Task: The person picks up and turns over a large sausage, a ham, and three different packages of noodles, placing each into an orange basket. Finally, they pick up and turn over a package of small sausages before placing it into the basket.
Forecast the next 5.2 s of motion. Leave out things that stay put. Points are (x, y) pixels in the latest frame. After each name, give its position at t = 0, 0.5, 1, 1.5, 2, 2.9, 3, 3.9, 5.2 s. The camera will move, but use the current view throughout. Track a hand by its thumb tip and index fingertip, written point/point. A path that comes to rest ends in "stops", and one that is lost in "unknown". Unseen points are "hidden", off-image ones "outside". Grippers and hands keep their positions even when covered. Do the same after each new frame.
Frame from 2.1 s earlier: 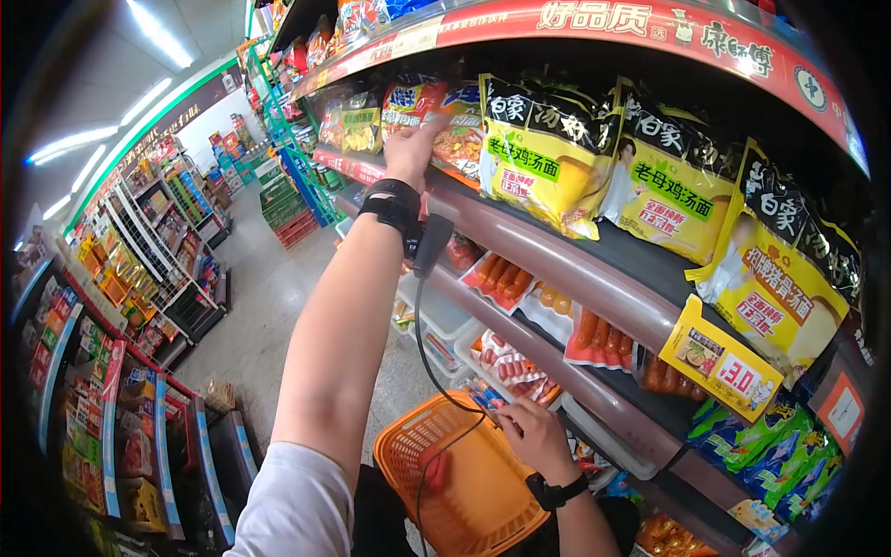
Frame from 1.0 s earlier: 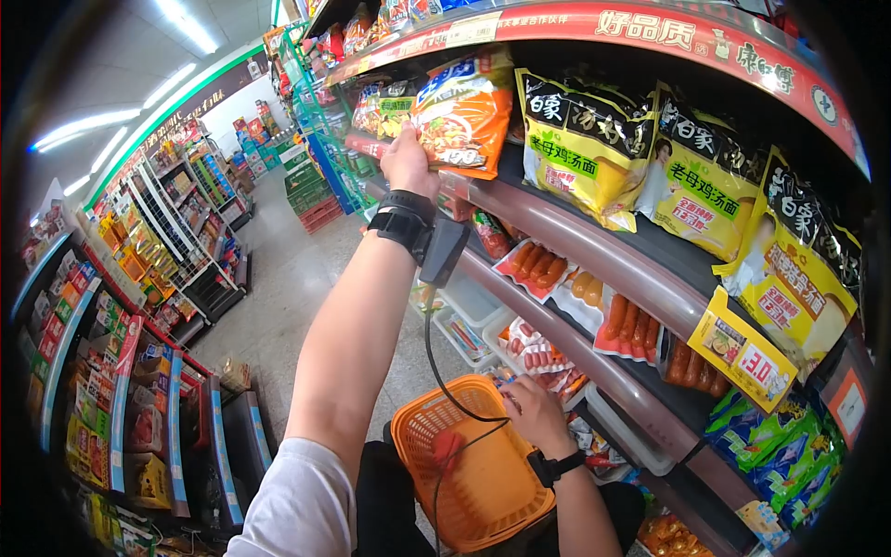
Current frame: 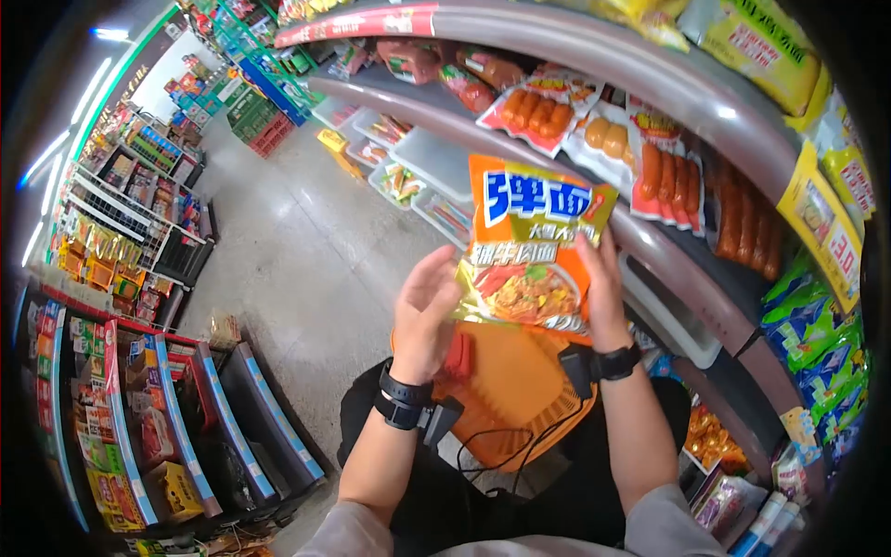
orange and gold noodle packet: (533, 248) (530, 248) (498, 286) (505, 306) (510, 304) (505, 299) (506, 299) (506, 277) (489, 258)
left hand: (453, 284)/(448, 251) (468, 314)/(455, 280) (476, 294)/(469, 260) (489, 306)/(492, 287) (502, 321)/(502, 293) (486, 302)/(489, 283) (479, 296)/(488, 282) (468, 299)/(472, 266) (406, 270)/(452, 266)
right hand: (582, 236)/(583, 207) (585, 225)/(565, 212) (543, 255)/(544, 219) (571, 237)/(552, 250) (581, 230)/(569, 232) (582, 228)/(555, 232) (584, 226)/(557, 230) (542, 273)/(532, 240) (520, 284)/(536, 213)

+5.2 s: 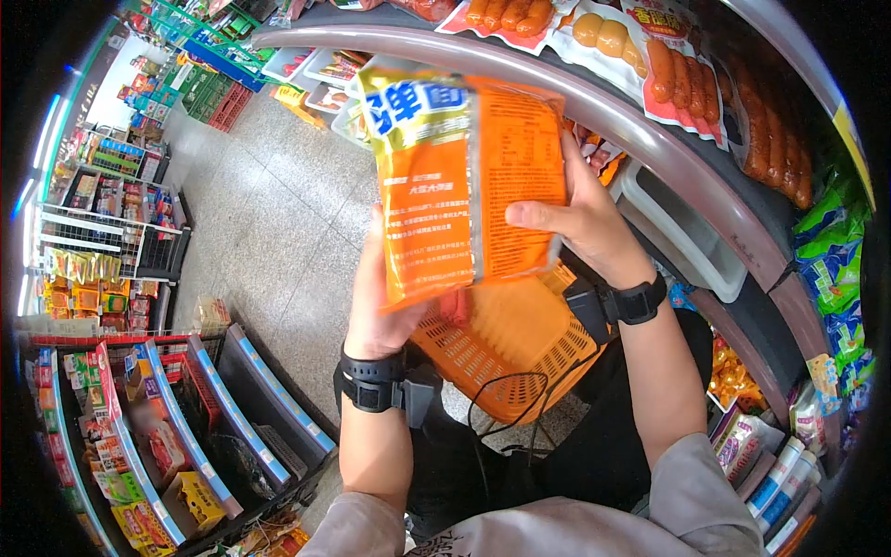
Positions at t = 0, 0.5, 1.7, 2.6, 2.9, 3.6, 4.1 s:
orange and gold noodle packet: (469, 184) (480, 187) (478, 190) (486, 143) (392, 195) (435, 146) hidden
left hand: (363, 214)/(424, 200) (460, 247)/(456, 230) (474, 253)/(464, 227) (528, 275)/(448, 174) (373, 237)/(419, 191) (428, 224)/(413, 183) outside
right hand: (513, 212)/(523, 122) (525, 220)/(517, 147) (524, 212)/(515, 150) (483, 207)/(515, 136) (455, 274)/(446, 188) (499, 202)/(529, 127) unknown

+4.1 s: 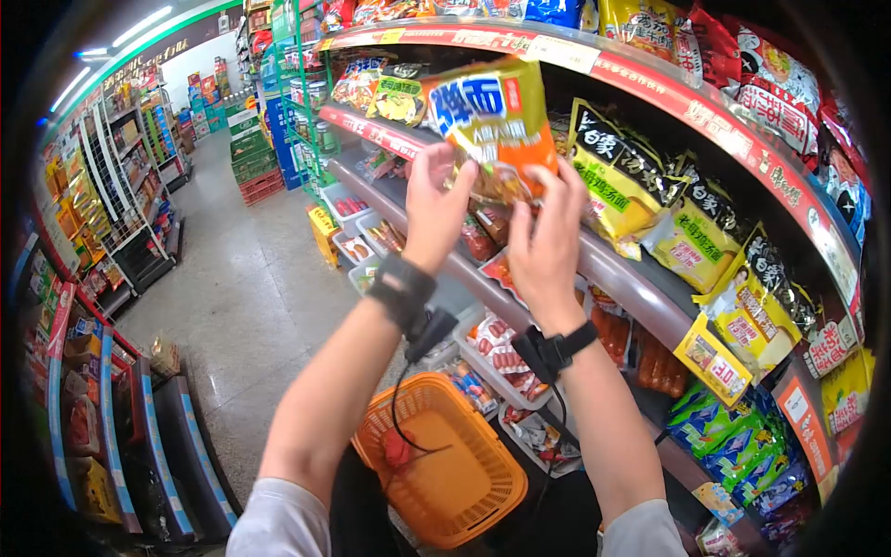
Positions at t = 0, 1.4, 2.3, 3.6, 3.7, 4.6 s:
orange and gold noodle packet: (496, 128) (528, 125) stops
red and white malatang noodle packet: (840, 136) (840, 136) (832, 117) (701, 196) (665, 189) (631, 401)
left hand: (469, 166)/(452, 150) (753, 94)/(760, 63) unknown
right hand: (526, 206)/(538, 169) (792, 119)/(810, 79) unknown

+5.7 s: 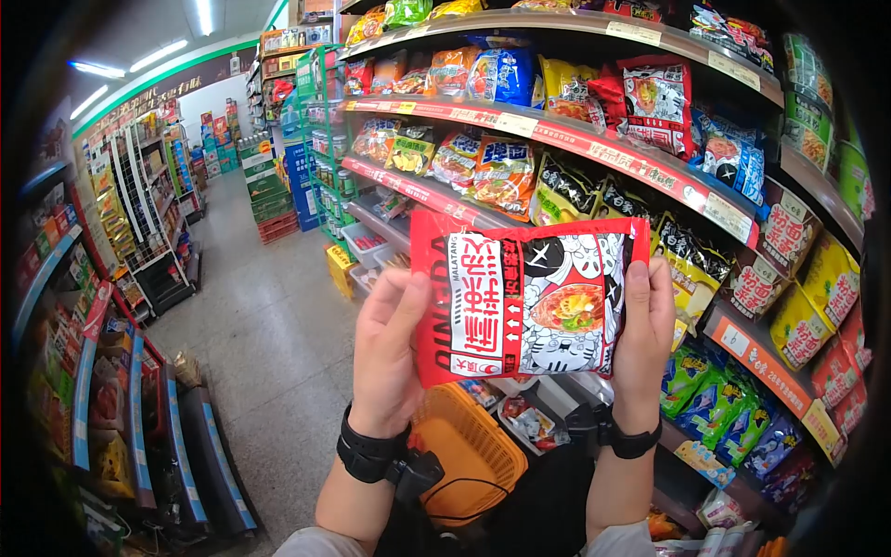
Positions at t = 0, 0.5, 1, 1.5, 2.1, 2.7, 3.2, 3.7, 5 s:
red and white malatang noodle packet: (529, 299) (480, 331) (427, 319) (505, 315) (504, 326) (497, 335) (495, 339) (494, 342) (567, 340)
left hand: (415, 278)/(427, 286) (402, 349)/(450, 290) (449, 367)/(424, 314) (351, 377)/(410, 311) (406, 360)/(446, 334) (391, 359)/(433, 330) (391, 361)/(429, 330) (391, 364)/(428, 333) (495, 389)/(457, 334)
right hand: (641, 263)/(625, 279) (539, 384)/(558, 384) (482, 394)/(567, 291) (564, 347)/(632, 258) (570, 355)/(616, 265) (569, 369)/(625, 268) (564, 370)/(620, 268) (563, 372)/(619, 271) (538, 387)/(545, 344)

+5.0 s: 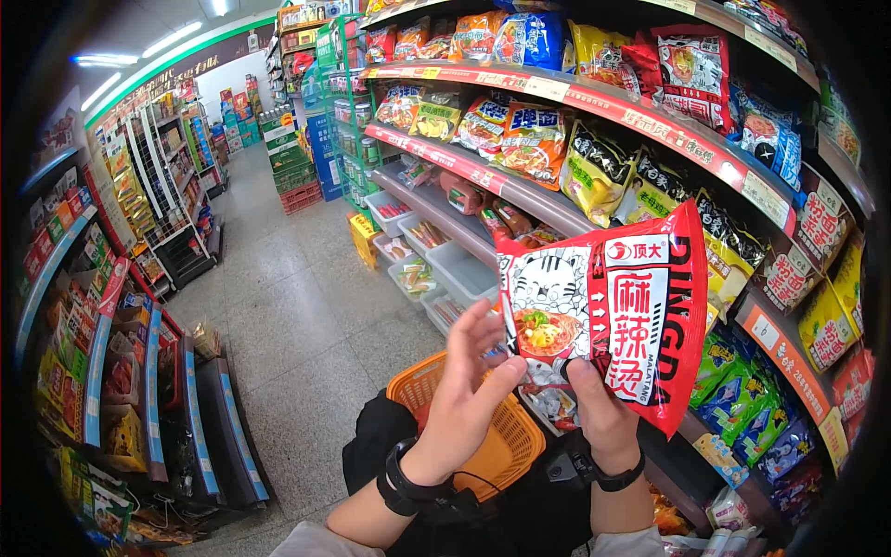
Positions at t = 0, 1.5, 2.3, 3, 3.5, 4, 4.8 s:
red and white malatang noodle packet: (601, 315) (578, 292) (775, 123) (765, 114) (769, 96) stops
left hand: (521, 365)/(483, 303) (540, 358)/(479, 287) (740, 124)/(745, 97) (737, 126)/(730, 115) (736, 116)/(748, 82) (742, 143)/(749, 93) (735, 149)/(753, 107)
right hand: (568, 366)/(578, 318) (598, 359)/(692, 295) (791, 196)/(812, 164) (791, 177)/(801, 152) (763, 133)/(793, 105) (764, 130)/(791, 98) (758, 163)/(773, 123)

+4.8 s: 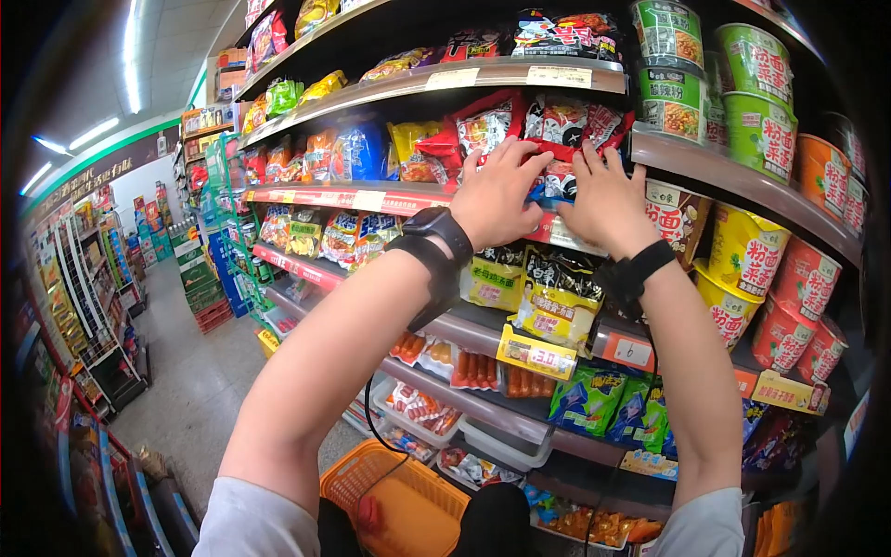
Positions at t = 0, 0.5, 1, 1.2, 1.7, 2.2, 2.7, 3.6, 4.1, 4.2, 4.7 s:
red and white malatang noodle packet: (574, 127) (572, 129) (579, 133) (582, 134) (588, 138) stops
red and black Shin Ramyun packet: (471, 46) (471, 46) (471, 46) (471, 46) (471, 46) (477, 50) (469, 44) (428, 33) (359, 241) (357, 274) (353, 366)
left hand: (531, 204)/(545, 153) (513, 200)/(519, 159) (467, 168)/(467, 136) (446, 151)/(448, 124) (430, 41)/(420, 30) (472, 53)/(462, 63) (458, 41)/(452, 35) (416, 18)/(416, 22) (378, 301)/(337, 260) (374, 338)/(334, 295) (326, 404)/(323, 375)
right hand: (568, 203)/(583, 152) (539, 207)/(543, 171) (503, 127)/(517, 131) (499, 106)/(509, 100) (505, 102)/(501, 55) (499, 106)/(501, 65) (503, 106)/(505, 78) (498, 113)/(501, 79) (405, 224)/(408, 193) (413, 241)/(412, 234) (399, 332)/(406, 335)

